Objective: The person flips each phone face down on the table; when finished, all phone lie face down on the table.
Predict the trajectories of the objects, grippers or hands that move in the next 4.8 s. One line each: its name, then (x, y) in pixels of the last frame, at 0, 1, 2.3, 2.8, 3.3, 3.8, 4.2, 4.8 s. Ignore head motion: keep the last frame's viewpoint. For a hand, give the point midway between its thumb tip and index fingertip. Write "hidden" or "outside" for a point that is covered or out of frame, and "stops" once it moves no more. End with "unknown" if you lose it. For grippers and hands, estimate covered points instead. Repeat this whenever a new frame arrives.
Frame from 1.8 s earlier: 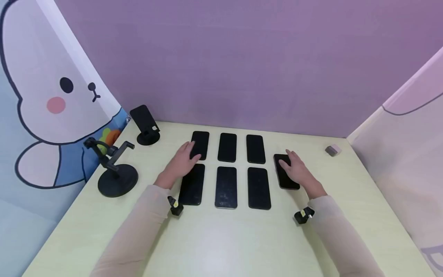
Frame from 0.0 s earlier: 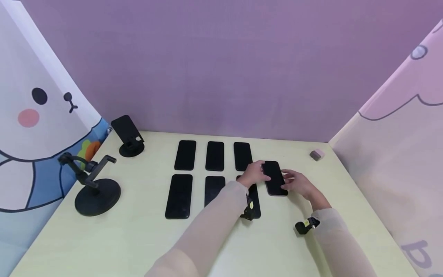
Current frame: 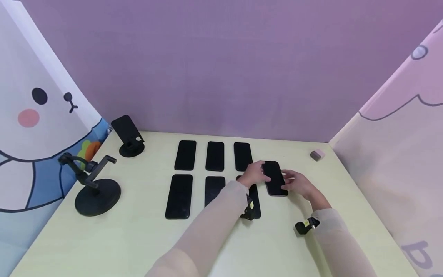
left hand: (267, 170) (268, 175) (274, 172) (277, 167) (275, 164) (273, 165) (269, 167) (265, 171)
right hand: (280, 180) (280, 180) (281, 169) (279, 167) (275, 170) (273, 173) stops

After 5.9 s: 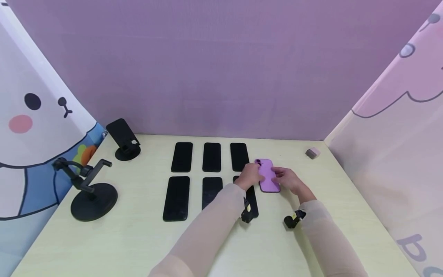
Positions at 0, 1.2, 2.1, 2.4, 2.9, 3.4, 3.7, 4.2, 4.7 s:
left hand: (261, 173) (236, 162) (236, 163) (237, 163) (241, 161) (243, 155) (244, 154) (242, 153) (238, 155)
right hand: (271, 174) (245, 163) (246, 161) (248, 159) (248, 155) (247, 154) (247, 154) (244, 156) (241, 160)

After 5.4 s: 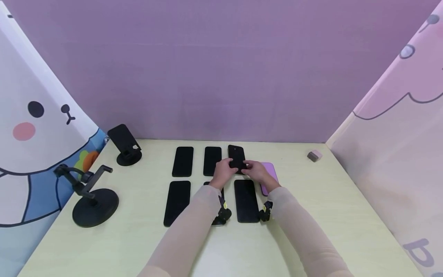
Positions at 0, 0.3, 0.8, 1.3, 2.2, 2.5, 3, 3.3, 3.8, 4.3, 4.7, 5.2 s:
left hand: (234, 164) (234, 165) (234, 167) (227, 164) (205, 165) (207, 167) (206, 167) (206, 168) (206, 168) (209, 167) (209, 166) (212, 163)
right hand: (242, 166) (242, 166) (243, 167) (238, 162) (216, 165) (216, 166) (216, 166) (216, 165) (216, 165) (218, 161) stops

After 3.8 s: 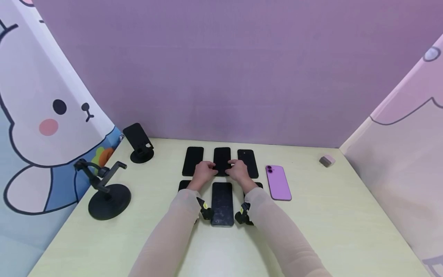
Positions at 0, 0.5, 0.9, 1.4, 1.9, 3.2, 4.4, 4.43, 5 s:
left hand: (215, 168) (218, 167) (219, 167) (221, 164) (224, 159) (223, 157) (216, 166) stops

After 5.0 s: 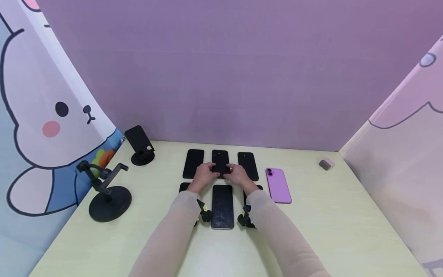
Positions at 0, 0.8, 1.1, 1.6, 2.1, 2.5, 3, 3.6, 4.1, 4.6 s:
left hand: (216, 169) (209, 167) (192, 165) (184, 169) (185, 172) (185, 171) (186, 170) (189, 168) (191, 164) (191, 162)
right hand: (224, 170) (217, 166) (201, 168) (196, 169) (196, 170) (196, 169) (197, 167) (194, 161) stops

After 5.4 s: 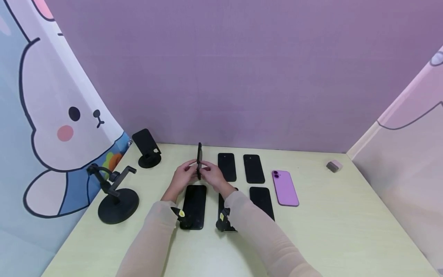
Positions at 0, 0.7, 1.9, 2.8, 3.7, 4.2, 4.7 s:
left hand: (196, 162) (191, 165) (190, 170) (185, 175) (188, 190) stops
right hand: (198, 165) (198, 170) (200, 171) (203, 176) (201, 191) stops

